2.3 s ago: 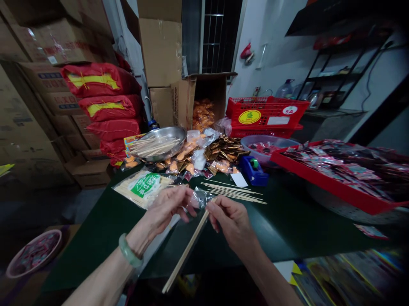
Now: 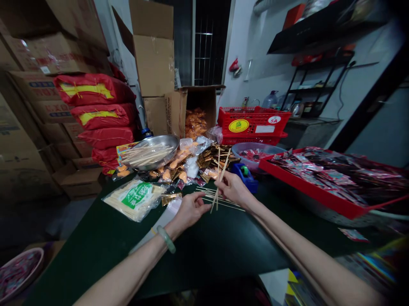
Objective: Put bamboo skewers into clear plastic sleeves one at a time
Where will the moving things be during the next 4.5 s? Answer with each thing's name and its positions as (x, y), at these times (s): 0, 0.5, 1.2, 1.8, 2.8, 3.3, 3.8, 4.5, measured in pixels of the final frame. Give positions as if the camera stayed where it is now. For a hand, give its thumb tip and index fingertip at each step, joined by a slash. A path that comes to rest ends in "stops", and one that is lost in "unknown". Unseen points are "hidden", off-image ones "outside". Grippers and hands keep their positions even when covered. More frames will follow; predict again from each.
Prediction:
small bunch of bamboo skewers: (219, 180) (214, 208) (199, 199) (200, 195) (195, 197) (199, 190) (175, 211) (180, 205)
clear plastic sleeve: hidden hidden hidden (161, 234) (159, 235) (159, 235) (152, 239) (177, 210)
banded stack of clear plastic sleeves: (155, 231) (155, 231) (151, 242) (148, 249) (146, 253) (147, 250) (145, 245) (143, 240)
left hand: (212, 206)/(210, 199) (213, 230)/(211, 238) unknown
right hand: (216, 182)/(215, 184) (212, 198)/(216, 204) (202, 191)/(203, 194) (204, 188)/(204, 191) (201, 186)/(201, 191) (203, 181)/(204, 186) (179, 203)/(181, 210) (190, 190)/(192, 194)

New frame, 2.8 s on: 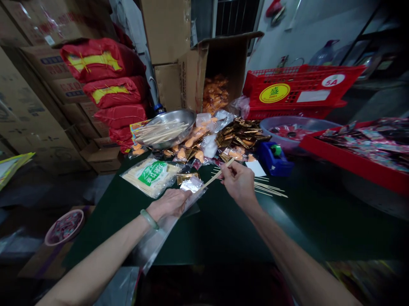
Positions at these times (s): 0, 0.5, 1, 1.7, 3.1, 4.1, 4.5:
small bunch of bamboo skewers: (214, 178) (221, 170) (192, 192) (197, 186) (222, 178) (225, 198) (210, 205)
clear plastic sleeve: (174, 212) (175, 213) (167, 217) (194, 190) (219, 177) (222, 198) (207, 202)
banded stack of clear plastic sleeves: (162, 229) (163, 228) (161, 223) (158, 218) (189, 204) stops
left hand: (185, 207)/(192, 203) (179, 198)/(182, 203) unknown
right hand: (222, 165)/(221, 171) (225, 160)/(226, 166) (196, 184)/(198, 191) (210, 170)/(212, 175) (233, 157)/(237, 163) (233, 151)/(232, 158) (233, 147)/(229, 148)

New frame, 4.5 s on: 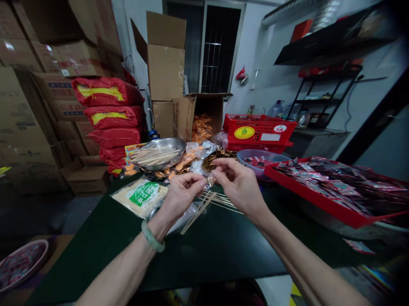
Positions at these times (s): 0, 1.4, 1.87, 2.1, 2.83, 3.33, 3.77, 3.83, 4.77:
small bunch of bamboo skewers: (199, 212) (211, 218) (226, 258) (227, 263) (219, 258) (210, 243) (200, 235) (196, 226) (164, 151)
clear plastic sleeve: (197, 210) (209, 216) (223, 256) (223, 261) (217, 258) (209, 243) (201, 235) (196, 226) (164, 151)
left hand: (211, 181)/(210, 185) (218, 183)/(221, 187) (233, 203)/(233, 203) (225, 207)/(227, 210) (212, 205)/(217, 216) (208, 203)/(205, 195) (196, 197)/(193, 204) (195, 195)/(193, 202) (161, 149)/(161, 151)

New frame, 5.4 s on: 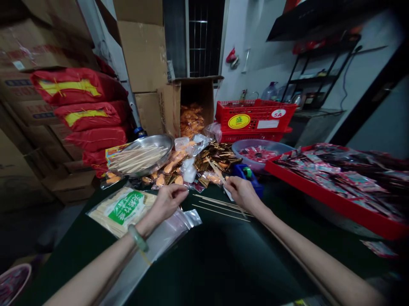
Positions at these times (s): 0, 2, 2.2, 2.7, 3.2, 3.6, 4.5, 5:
small bunch of bamboo skewers: (225, 184) (224, 210) (229, 210) (240, 227) (231, 237) (181, 239) (179, 237) (229, 231)
clear plastic sleeve: hidden hidden hidden (156, 239) (135, 258) (131, 271) (135, 270) outside
banded stack of clear plastic sleeves: (150, 253) (145, 270) (147, 265) (140, 271) stops
left hand: (188, 192)/(190, 193) (185, 226)/(190, 224) (171, 214)/(176, 211) (142, 237)/(135, 244) (86, 298)/(83, 295) outside outside outside
right hand: (225, 185)/(228, 191) (226, 207)/(223, 210) (235, 207)/(231, 210) (240, 226)/(239, 225) (231, 236)/(230, 235) (185, 238)/(183, 241) (179, 238)/(180, 239) (229, 230)/(227, 232)

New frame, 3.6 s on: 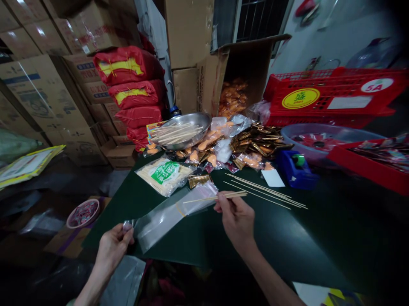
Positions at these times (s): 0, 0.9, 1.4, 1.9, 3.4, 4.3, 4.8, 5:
small bunch of bamboo skewers: (216, 197) (213, 198) (269, 198) (401, 280) (380, 239) (359, 240) (370, 241) (357, 233)
clear plastic sleeve: (169, 213) (173, 212) (124, 212) (240, 214) (248, 214) (242, 222) (237, 220) (244, 222)
left hand: (138, 228)/(133, 231) (134, 225)/(130, 235) (97, 195)/(94, 195) (253, 211)/(268, 225) (250, 212)/(245, 208) (258, 225)/(259, 228) (259, 218)/(256, 222) (264, 220)/(262, 228)
right hand: (221, 196)/(217, 199) (213, 197)/(213, 200) (271, 197)/(265, 200) outside (388, 233)/(377, 239) (371, 237)/(359, 239) (385, 237)/(371, 244) (374, 229)/(365, 236)

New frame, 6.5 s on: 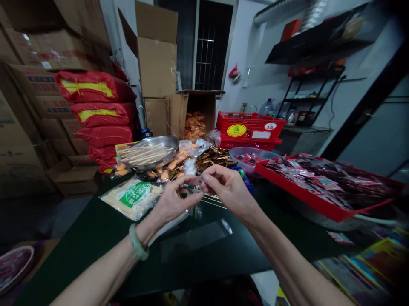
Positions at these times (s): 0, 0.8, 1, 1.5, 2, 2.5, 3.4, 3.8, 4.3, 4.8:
small bunch of bamboo skewers: (189, 196) (191, 246) (190, 248) (198, 251) (206, 254) (214, 243) (206, 276) (205, 257) stops
clear plastic sleeve: (185, 198) (188, 245) (187, 246) (207, 242) (206, 249) (212, 241) (203, 271) (201, 254) (201, 258) (204, 257)
left hand: (202, 194)/(200, 180) (202, 207)/(206, 218) (208, 213)/(213, 223) (219, 217)/(224, 228) (217, 218)/(222, 225) (218, 203)/(222, 205) (206, 221)/(214, 230) (196, 198)/(206, 203) (208, 219)/(208, 237) (211, 227)/(209, 237)
right hand: (201, 177)/(202, 183) (204, 201)/(199, 207) (214, 202)/(209, 211) (229, 216)/(220, 219) (270, 218)/(267, 227) (282, 272)/(272, 257) (229, 228)/(225, 230) (230, 234)/(218, 228) (230, 235)/(219, 235) (224, 230)/(215, 222)

